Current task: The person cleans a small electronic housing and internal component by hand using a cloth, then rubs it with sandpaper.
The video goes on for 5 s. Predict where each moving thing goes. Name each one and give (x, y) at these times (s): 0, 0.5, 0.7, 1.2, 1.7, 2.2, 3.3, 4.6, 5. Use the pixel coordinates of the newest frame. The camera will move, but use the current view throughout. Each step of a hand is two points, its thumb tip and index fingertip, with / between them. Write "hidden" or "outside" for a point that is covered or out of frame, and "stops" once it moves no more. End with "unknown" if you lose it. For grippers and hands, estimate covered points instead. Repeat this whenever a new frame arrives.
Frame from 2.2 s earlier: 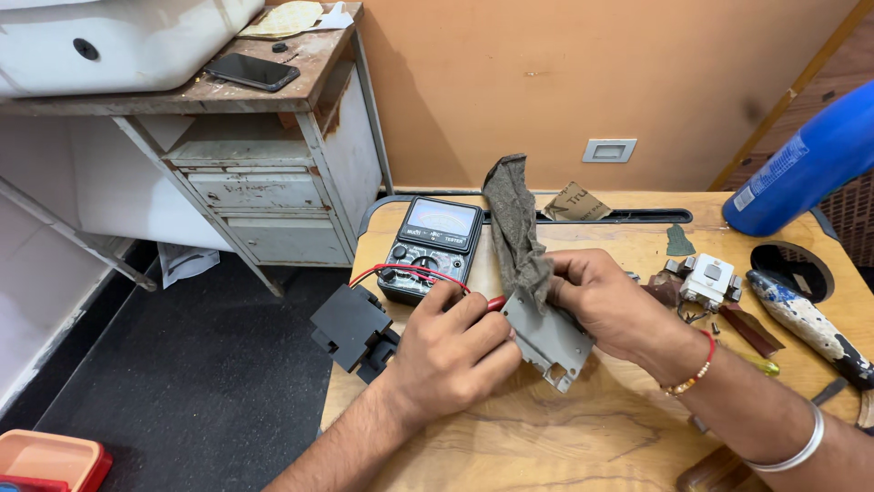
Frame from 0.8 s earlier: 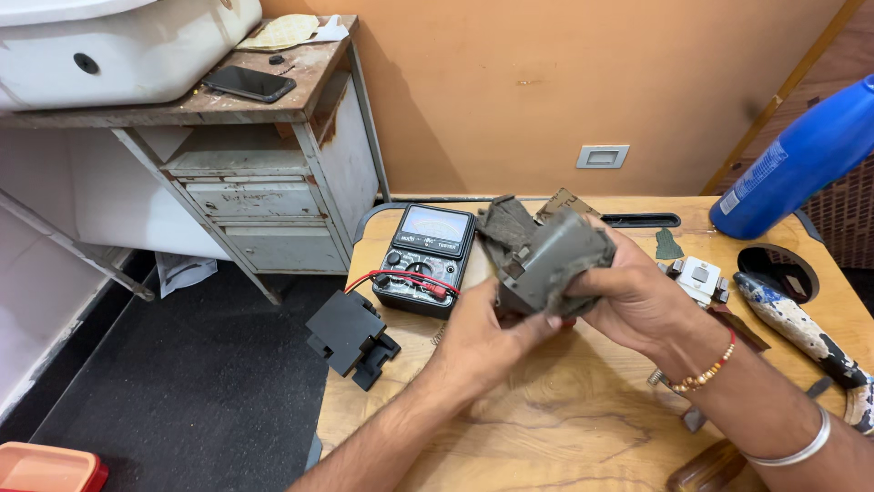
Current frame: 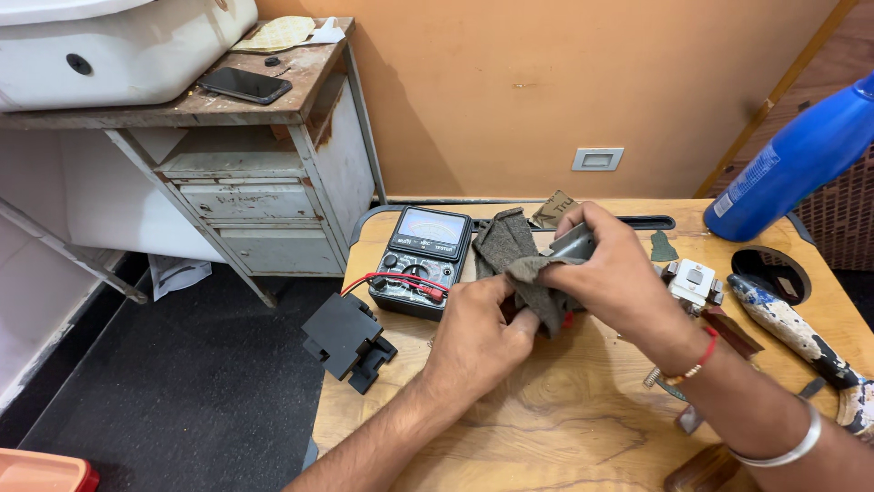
gray metal housing plate: (560, 256) (559, 256) (561, 254) (542, 251) (548, 272) (524, 243) (491, 296) (603, 365) (581, 345)
gray-brown cloth: (522, 260) (522, 266) (520, 261) (524, 272) (536, 258) (542, 276) (506, 216) (483, 224) (483, 224)
left hand: (533, 313)/(535, 305) (523, 309)/(515, 311) (526, 312)/(516, 315) (515, 290)/(510, 297) (524, 274)/(527, 299) (504, 266)/(478, 253) (454, 275)/(466, 260) (560, 291)/(640, 341) (540, 287)/(614, 316)
right hand: (537, 270)/(564, 241) (524, 268)/(560, 249) (517, 260)/(562, 249) (544, 245)/(550, 239) (575, 194)/(573, 241) (538, 258)/(539, 228) (518, 183)/(522, 158) (604, 319)/(620, 321) (698, 298)/(708, 303)

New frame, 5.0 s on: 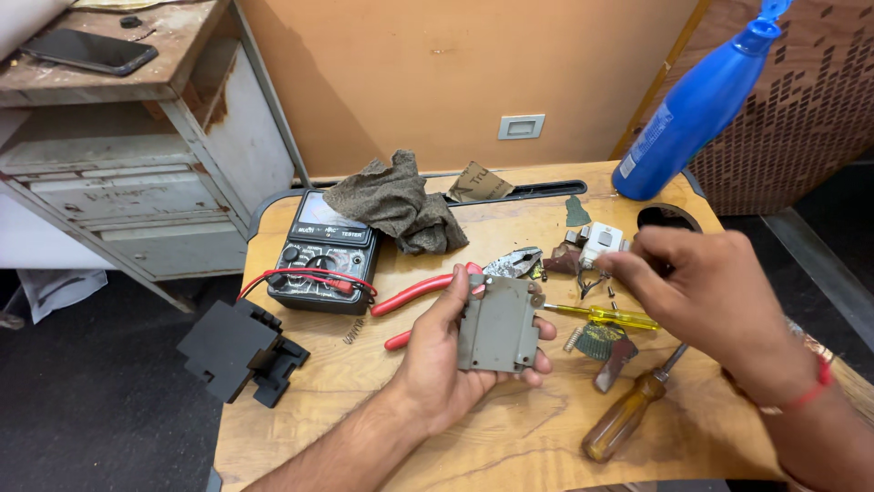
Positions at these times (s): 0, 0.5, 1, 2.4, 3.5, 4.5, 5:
gray metal housing plate: (498, 325) (500, 335) (493, 337) (492, 356) (506, 372) (501, 365) (496, 374)
dark green sandpaper piece: (597, 340) (594, 337) (593, 332) (486, 312) (514, 318) (490, 332) (488, 352)
yellow tester screwdriver: (608, 316) (576, 289) (590, 310) stops
left hand: (454, 268)/(530, 291) (458, 282)/(524, 280) (451, 274)/(521, 281) (467, 301)/(509, 300) (474, 313)/(511, 317) (465, 299)/(510, 292) (467, 299)/(512, 295)
right hand: (609, 265)/(618, 267) (602, 345)/(599, 317) (597, 351)/(600, 320) (502, 292)/(496, 282) (520, 301)/(519, 300) (503, 304)/(499, 296) (509, 311)/(504, 302)

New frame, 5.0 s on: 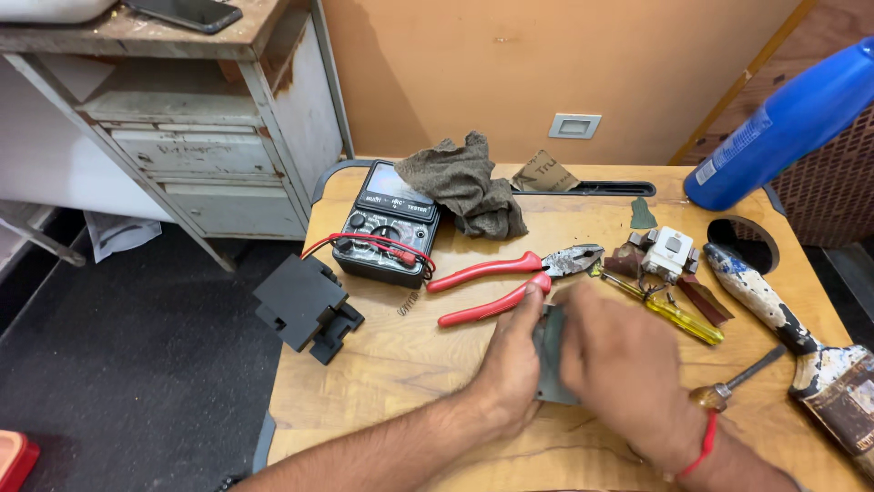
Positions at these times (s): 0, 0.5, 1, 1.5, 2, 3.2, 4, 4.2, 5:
dark green sandpaper piece: (552, 339) (556, 340) (554, 328) (563, 319) (566, 306) (574, 305) (574, 312) (572, 322) (569, 313)
left hand: (531, 285)/(575, 287) (535, 287)/(575, 289) (534, 282)/(578, 284) (538, 284)/(582, 293) (539, 287)/(585, 297) (541, 280)/(593, 308) (546, 287)/(597, 326) (547, 286)/(590, 315) (545, 288)/(592, 310)
right hand: (577, 301)/(572, 291) (581, 306)/(579, 293) (579, 294)/(575, 282) (584, 298)/(581, 288) (584, 288)/(583, 278) (587, 278)/(586, 269) (595, 279)/(593, 269) (591, 292)/(588, 280) (586, 283)/(579, 274)

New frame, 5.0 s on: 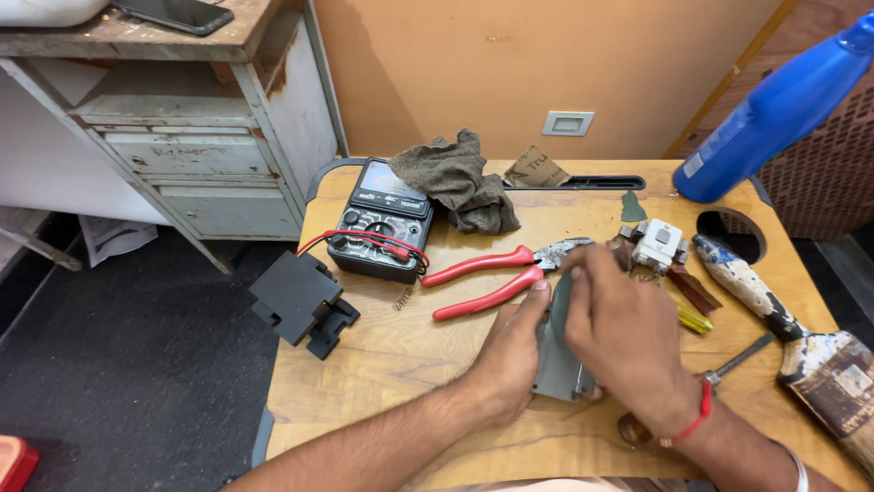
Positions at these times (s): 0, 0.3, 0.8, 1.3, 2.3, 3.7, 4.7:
left hand: (537, 281)/(584, 301) (540, 281)/(586, 294) (539, 284)/(583, 303) (533, 273)/(573, 285) (531, 281)/(566, 288) stops
right hand: (577, 274)/(570, 266) (577, 278)/(570, 270) (585, 277)/(579, 270) (569, 293)/(565, 287) (575, 293)/(568, 280) (570, 292)/(569, 280) (572, 271)/(571, 265)

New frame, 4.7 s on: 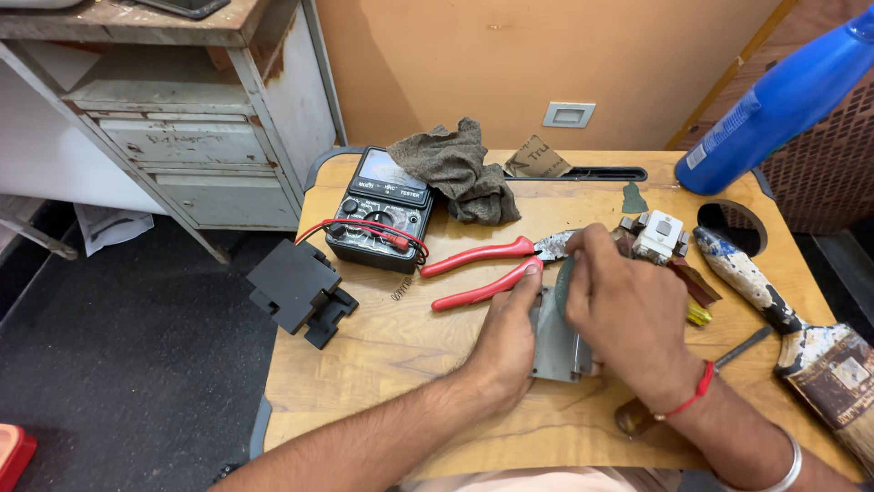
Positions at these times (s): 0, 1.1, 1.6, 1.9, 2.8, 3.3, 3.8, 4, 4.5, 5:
dark green sandpaper piece: (564, 284) (565, 291) (542, 323) (544, 324) (547, 319) (564, 303) (560, 304) (571, 297) (575, 284) (561, 290)
right hand: (575, 264)/(574, 258) (574, 267)/(573, 260) (566, 303)/(563, 290) (567, 303)/(568, 290) (573, 284)/(574, 276) (584, 267)/(584, 259) (582, 271)/(580, 260) (588, 265)/(588, 257) (585, 263)/(583, 259) (572, 268)/(570, 260)

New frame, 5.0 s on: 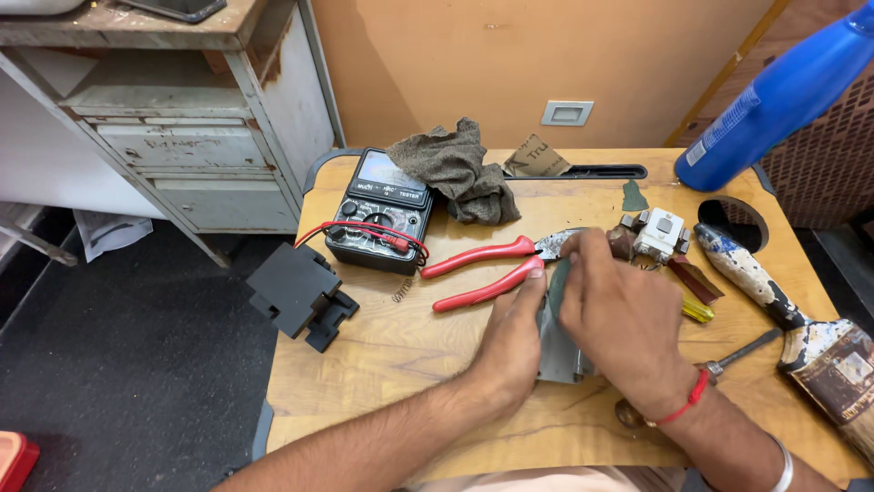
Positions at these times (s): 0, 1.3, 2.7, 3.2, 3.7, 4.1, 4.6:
gray metal housing plate: (559, 344) (559, 346) (555, 350) (559, 343) (547, 339) (542, 340) (550, 348)
dark green sandpaper piece: (559, 287) (557, 276) (551, 304) (558, 283) (547, 317) (540, 315) (548, 300)
right hand: (570, 264)/(567, 256) (572, 248)/(572, 242) (565, 270)/(563, 262) (573, 256)/(572, 252) (564, 287)/(566, 283) (556, 285)/(556, 276) (558, 276)/(559, 268)

